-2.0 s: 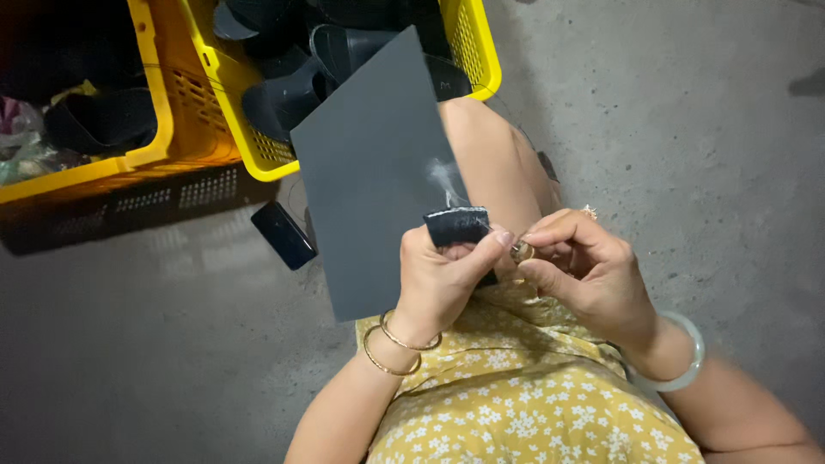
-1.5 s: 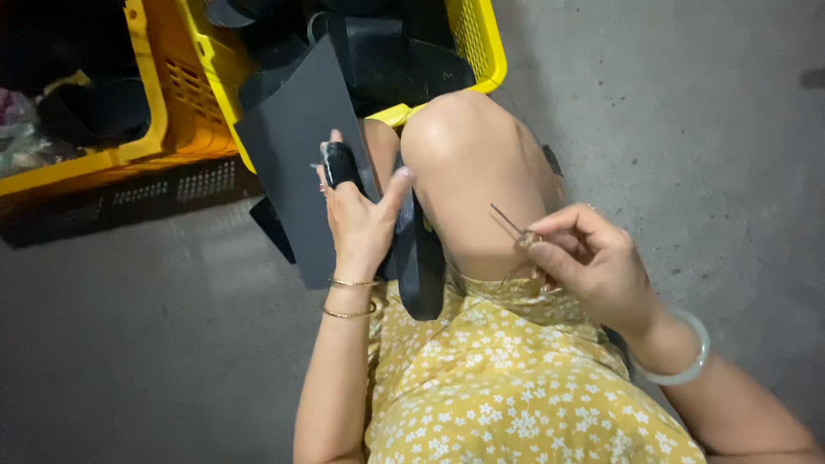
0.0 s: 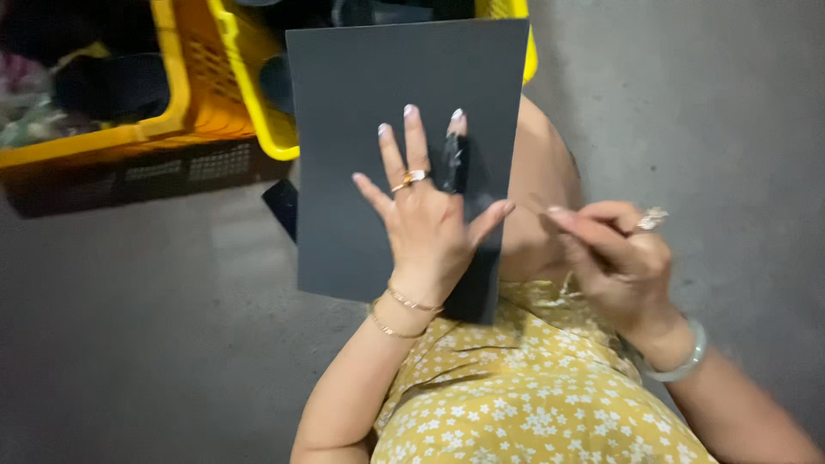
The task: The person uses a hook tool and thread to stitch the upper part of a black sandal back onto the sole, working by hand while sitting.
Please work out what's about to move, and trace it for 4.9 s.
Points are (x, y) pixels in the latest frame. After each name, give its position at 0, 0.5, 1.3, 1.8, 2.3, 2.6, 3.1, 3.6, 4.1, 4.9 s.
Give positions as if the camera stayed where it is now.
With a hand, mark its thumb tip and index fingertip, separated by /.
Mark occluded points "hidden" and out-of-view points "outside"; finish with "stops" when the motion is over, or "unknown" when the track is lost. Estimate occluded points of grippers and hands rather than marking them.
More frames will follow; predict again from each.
dark gray sandpaper sheet: (405, 165) (399, 161) (289, 178) (289, 178) (289, 178) (289, 178) (354, 147) (454, 145) (453, 131) (443, 131)
wooden-handled hook awl: (574, 229) (586, 224) outside outside hidden hidden hidden hidden hidden hidden
wooden-handled hook awl with black lettering: hidden hidden hidden (363, 180) (376, 187) (381, 179) (575, 197) (589, 216) (568, 212) (562, 207)
left hand: (513, 204)/(465, 121) (467, 201)/(457, 139) outside/(111, 11) (308, 149)/(299, 156) (332, 164)/(324, 171) (319, 165)/(321, 172) (433, 209)/(404, 213) (497, 230)/(487, 199) (502, 202)/(506, 142) (506, 196)/(515, 134)
right hand: (561, 236)/(556, 217) (565, 215)/(559, 193) outside outside unknown

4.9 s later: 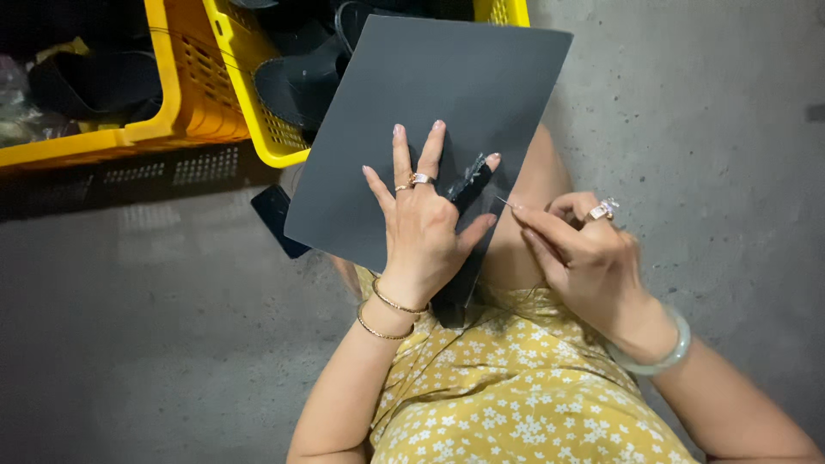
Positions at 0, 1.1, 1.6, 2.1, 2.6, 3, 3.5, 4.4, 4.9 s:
dark gray sandpaper sheet: (425, 155) (275, 107) (124, 93) (124, 93) (124, 93) (124, 93) hidden hidden hidden
wooden-handled hook awl with black lettering: (544, 228) (618, 244) (550, 225) (507, 158) (555, 253) (530, 153) (512, 201) (579, 237) (580, 239)
black slide sandal: (450, 309) (450, 309) (450, 309) (453, 197) (461, 193) (490, 190) (472, 201) (483, 193) (485, 193)
dark stitching thread: hidden hidden (414, 324) (408, 281) (404, 248) (416, 236) (377, 251) stops
left hand: (490, 216)/(497, 156) (229, 157)/(165, 146) (401, 252)/(373, 230) (476, 239)/(440, 255) (386, 283)/(384, 274) (301, 219)/(284, 207) (365, 256)/(334, 234) (513, 240)/(490, 180) (517, 240)/(492, 180)
right hand: (530, 225)/(518, 207) (617, 222)/(609, 202) (524, 226)/(530, 235) (471, 161)/(477, 175) (525, 277)/(520, 261) (493, 182)/(509, 139) (480, 224)/(469, 188) (585, 249)/(541, 226) (589, 253)/(542, 226)

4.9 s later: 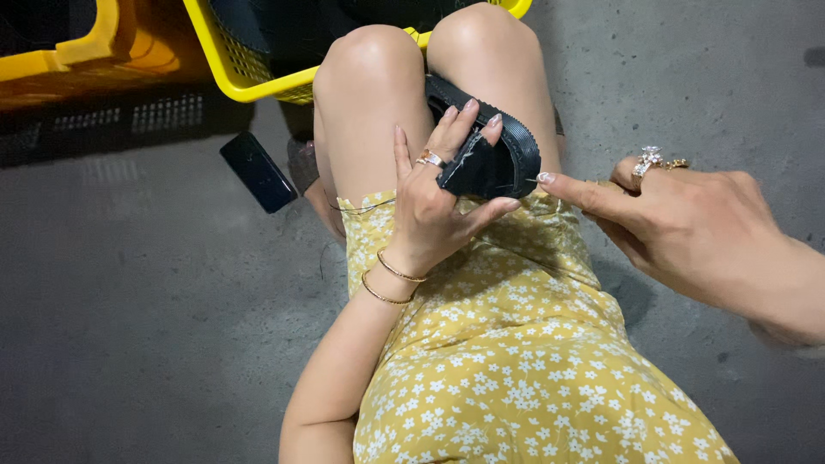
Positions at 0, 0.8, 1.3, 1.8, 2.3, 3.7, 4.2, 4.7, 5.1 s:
wooden-handled hook awl with black lettering: (593, 196) (562, 197) (568, 208) (560, 208) (658, 223) hidden (601, 261) (653, 140) (590, 213)
black slide sandal: (487, 142) (476, 140) (476, 146) (475, 145) (473, 144) (464, 158) stops
dark stitching thread: (366, 206) (366, 206) (363, 206) (366, 211) (372, 236) (549, 216) (401, 132) (384, 178) (384, 137)
left hand: (520, 198)/(496, 126) (512, 200)/(498, 132) (494, 223)/(454, 186) (481, 203)/(485, 182) (498, 209)/(506, 173) (439, 287)/(427, 311) outside (315, 142)/(335, 166) (385, 189)/(364, 169)
right hand: (601, 212)/(551, 181) (569, 199)/(531, 180) (556, 213)/(548, 197) (554, 210)/(529, 176) (681, 220)/(604, 190) (750, 90)/(758, 48) (594, 219)/(589, 247) (627, 161)/(623, 113) (589, 225)/(550, 198)

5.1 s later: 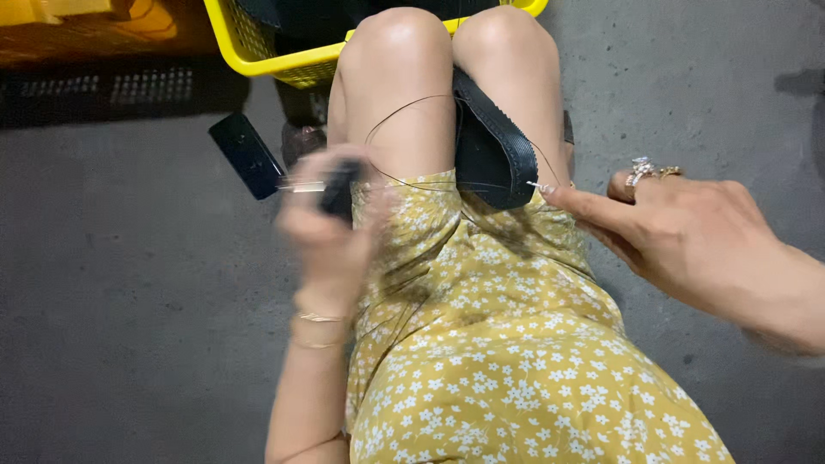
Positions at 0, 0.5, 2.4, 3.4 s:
wooden-handled hook awl with black lettering: (596, 213) (593, 219) (557, 200) (713, 218)
dark stitching thread: (387, 129) (359, 138) (370, 201) (567, 197)
left hand: (391, 183)/(368, 162) (524, 214)/(499, 141) (482, 198)/(477, 196) (499, 197)/(522, 162)
right hand: (594, 224)/(555, 197) (593, 231)/(550, 199) (549, 211)/(537, 175) (708, 208)/(621, 187)

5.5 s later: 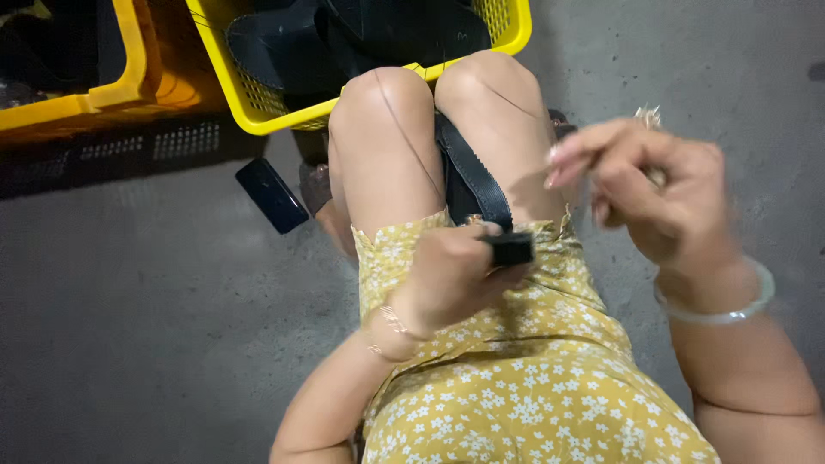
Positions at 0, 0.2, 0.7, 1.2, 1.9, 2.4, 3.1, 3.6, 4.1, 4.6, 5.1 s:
wooden-handled hook awl with black lettering: (652, 178) (530, 136) (539, 185) (521, 139) (514, 130) (604, 149) (528, 143) (566, 161) (570, 237) (572, 235) (564, 226)
black slide sandal: (473, 180) (476, 184) (482, 141) (488, 141) (457, 119) (464, 129) (466, 121) (471, 131) (471, 131) (478, 130) (479, 126)
dark stitching thread: (410, 148) (178, 196) (382, 276) (408, 220) (381, 252) (399, 224) (370, 229) (380, 237) (372, 211) stops
left hand: (494, 240)/(462, 233) (55, 237)/(103, 233) (291, 251)/(269, 258) (269, 249)/(256, 273) (528, 214)/(480, 196) (298, 237)/(289, 225) (464, 200)/(448, 191) (429, 253)/(408, 254) (489, 231)/(471, 174) (507, 217)/(495, 160) (512, 213)/(505, 153)
right hand: (597, 167)/(594, 197) (485, 153)/(495, 129) (509, 188)/(502, 139) (489, 153)/(480, 108) (488, 160)/(466, 97) (583, 166)/(573, 138) (493, 162)/(484, 109) (543, 178)/(541, 129) (563, 249)/(525, 215) (568, 250)/(531, 210) (562, 234)/(533, 205)

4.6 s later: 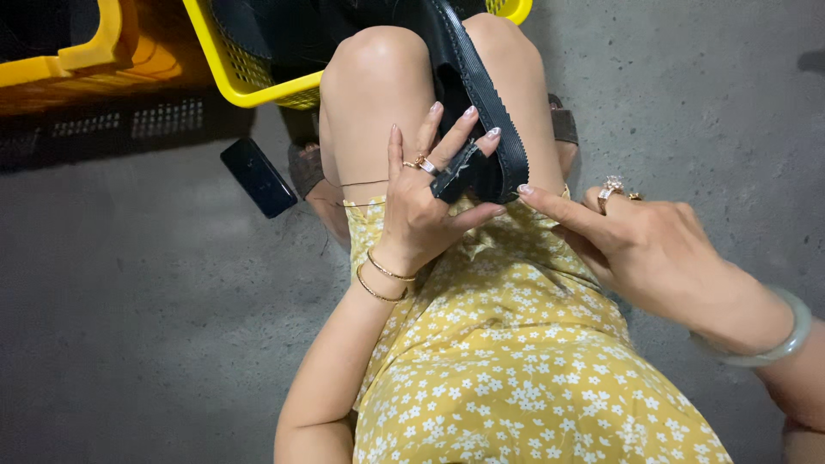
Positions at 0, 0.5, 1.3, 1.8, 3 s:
wooden-handled hook awl with black lettering: (574, 222) (566, 212) (555, 210) (550, 208) (615, 236)
dark stitching thread: (362, 193) (362, 193) (362, 193) (372, 186) (391, 144)
left hand: (505, 202)/(494, 139) (511, 197)/(505, 132) (499, 208)/(489, 162) (471, 223)/(475, 204) (358, 139)/(328, 125)
right hand: (569, 237)/(532, 194) (563, 220)/(534, 189) (530, 215)/(553, 210) (529, 212)/(525, 179) (597, 223)/(573, 225)

